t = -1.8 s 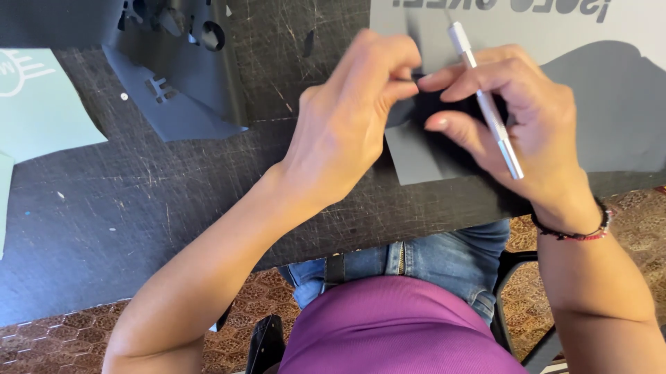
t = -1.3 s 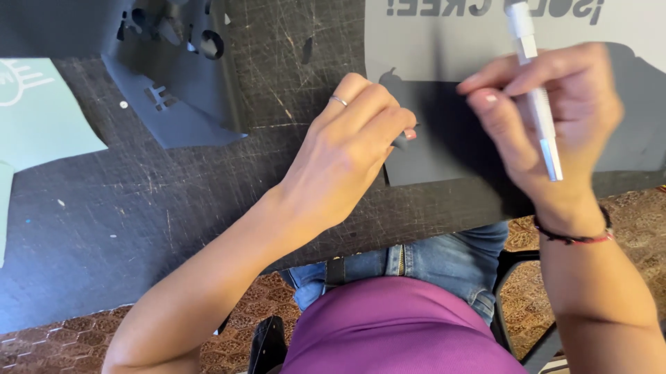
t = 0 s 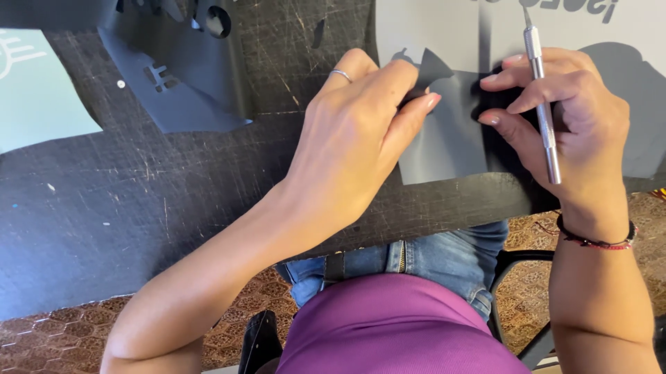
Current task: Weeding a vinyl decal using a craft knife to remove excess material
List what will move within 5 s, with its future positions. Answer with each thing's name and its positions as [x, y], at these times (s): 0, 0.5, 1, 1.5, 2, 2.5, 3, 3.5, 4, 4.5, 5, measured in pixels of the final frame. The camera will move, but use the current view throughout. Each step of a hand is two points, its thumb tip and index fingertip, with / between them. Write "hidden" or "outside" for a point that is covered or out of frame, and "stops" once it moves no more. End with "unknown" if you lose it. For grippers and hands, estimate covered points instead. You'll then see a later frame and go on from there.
silver craft knife: [541, 96] [542, 101] [543, 100] [493, 124] [484, 119] [538, 101] [510, 132] [512, 134] [545, 124] [536, 115] [506, 106]
translucent decal sheet with lettering: [552, 36] [550, 39] [547, 38] [539, 48] [553, 46] [552, 42] [548, 48] [555, 51] [546, 56] [543, 57] [551, 59]
plain dark vinyl strip: [429, 73] [424, 77] [422, 79] [419, 81] [426, 149] [416, 129] [422, 102] [429, 113] [419, 129] [424, 151] [421, 165]
left hand: [429, 100]/[390, 111] [422, 100]/[396, 108] [421, 103]/[389, 118] [421, 104]/[387, 122] [417, 166]/[407, 196] [401, 144]/[407, 125] [425, 105]/[400, 101] [428, 111]/[407, 102] [431, 143]/[417, 111] [433, 185]/[429, 174] [400, 165]/[411, 149]
right hand: [481, 110]/[519, 109] [482, 107]/[521, 112] [482, 107]/[519, 110] [443, 131]/[469, 135] [438, 132]/[464, 130] [489, 111]/[525, 112] [458, 157]/[495, 144] [459, 152]/[498, 145] [492, 138]/[526, 132] [484, 131]/[517, 127] [485, 122]/[477, 122]

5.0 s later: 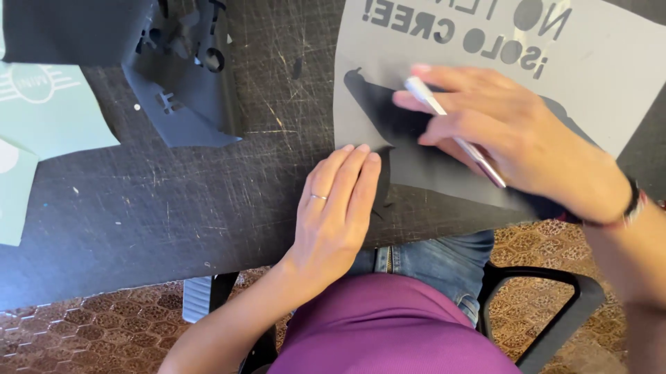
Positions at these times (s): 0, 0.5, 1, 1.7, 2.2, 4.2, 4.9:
silver craft knife: [452, 127] [430, 122] [429, 122] [523, 226] [622, 218] hidden [643, 184]
translucent decal sheet with lettering: [484, 88] [485, 89] [484, 93] [482, 92] [491, 85] [428, 94] [444, 85]
plain dark vinyl strip: [382, 177] [392, 189] [445, 218] [491, 228] [559, 207] [641, 183] [597, 177]
left hand: [364, 176]/[373, 163] [391, 220]/[391, 212] [453, 275]/[432, 285] [438, 208]/[495, 178] [459, 229]/[488, 152] [457, 222]/[480, 159] [393, 271]/[424, 200]
right hand: [435, 140]/[430, 141] [419, 130]/[415, 138] [416, 133]/[415, 139] [509, 227]/[519, 235] [629, 198]/[619, 216] unknown

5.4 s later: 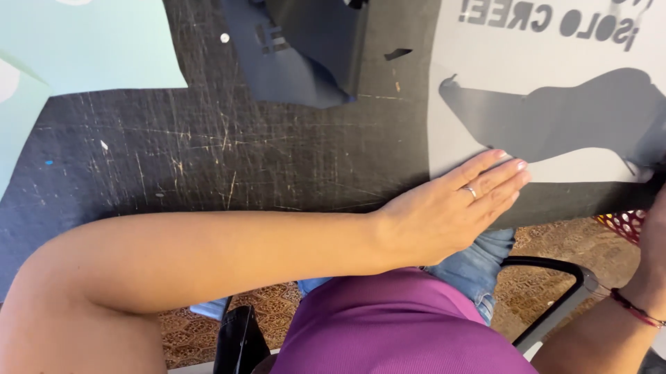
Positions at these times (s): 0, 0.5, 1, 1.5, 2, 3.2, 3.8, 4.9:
silver craft knife: outside [624, 149] [577, 128] [580, 132] [577, 119] [602, 157] [591, 171] [600, 178]
translucent decal sheet with lettering: [562, 68] [544, 75] [538, 79] [535, 80] [528, 80] [536, 79] [560, 71] [602, 50]
left hand: [471, 232]/[522, 193] [479, 227]/[524, 187] [483, 231]/[531, 188] [478, 230]/[524, 194] [479, 228]/[523, 193] [477, 226]/[523, 186] [492, 209]/[532, 165] [579, 84]/[558, 98]

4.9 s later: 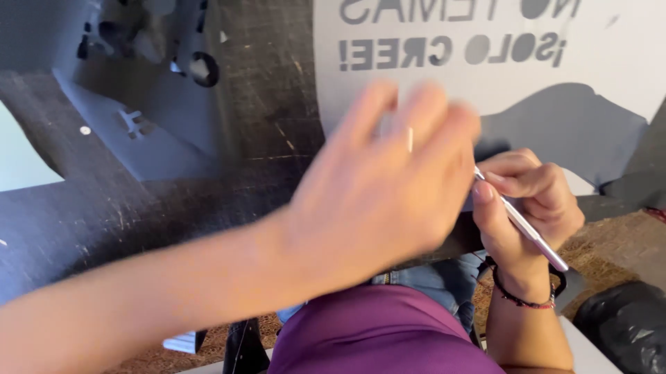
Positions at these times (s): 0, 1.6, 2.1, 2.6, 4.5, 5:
silver craft knife: [516, 216] [602, 206] [591, 207] [591, 207] [476, 192] [573, 226]
translucent decal sheet with lettering: [494, 88] [494, 88] [494, 88] [494, 88] [509, 75] [499, 63]
left hand: [452, 142]/[440, 152] [299, 218]/[244, 207] unknown
right hand: [482, 181]/[503, 196] [604, 174]/[610, 196] [592, 174]/[597, 191] [589, 174]/[597, 185] [395, 217]/[449, 183] [490, 243]/[534, 199]

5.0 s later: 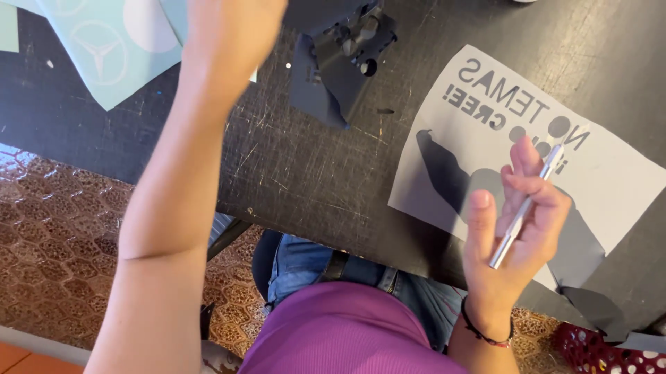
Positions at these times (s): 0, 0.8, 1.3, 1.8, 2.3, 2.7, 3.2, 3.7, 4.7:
silver craft knife: [529, 202] [538, 207] [619, 262] [637, 322] outside [635, 367] [569, 279] [607, 282] [571, 273]
dark vinyl offcut with letter cutouts: hidden [429, 103] [468, 157] [552, 251] [555, 268] [546, 268] [516, 323] [511, 299] [474, 291]
right hand: [483, 196]/[513, 188] [505, 175]/[533, 168] [565, 255]/[595, 235] [623, 367]/[646, 371] [619, 370]/[640, 344] outside/[634, 361] [543, 301]/[569, 291] [576, 278]/[598, 298] [550, 286]/[567, 290]

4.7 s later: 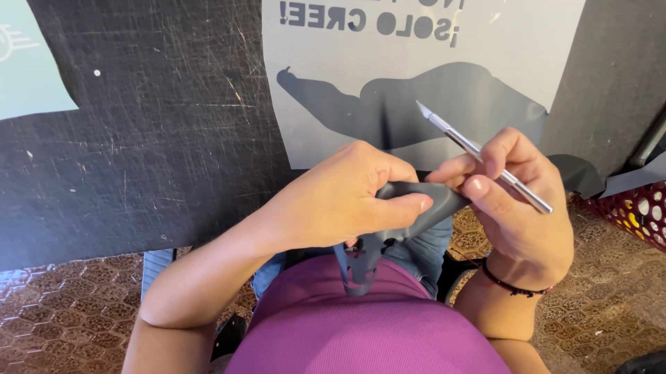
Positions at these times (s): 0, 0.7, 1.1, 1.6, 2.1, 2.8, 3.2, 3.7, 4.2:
silver craft knife: [485, 158] [499, 159] [516, 149] [517, 150] [527, 152] [491, 102] [459, 91] [422, 112] [390, 79]
dark vinyl offcut with letter cutouts: [401, 220] [409, 232] [389, 222] [400, 206] [361, 211] [97, 124] stops
small dark vinyl sliver: hidden hidden [464, 187] [484, 157] [445, 159] [385, 164] [368, 166] [362, 131] [342, 108]
left hand: [430, 203]/[394, 221] [448, 204]/[442, 215] [440, 209]/[431, 214] [411, 181]/[405, 190] [349, 186]/[351, 192] [294, 155]/[320, 148] [354, 173]/[366, 180] [343, 149]/[360, 138] [333, 135]/[347, 122]
right hand: [468, 182]/[489, 178] [459, 184]/[504, 186] [496, 149]/[517, 166] [492, 146]/[512, 164] [501, 148]/[523, 168] [396, 172]/[456, 149] [383, 183]/[434, 146] [375, 134]/[424, 142] [343, 115]/[388, 114]

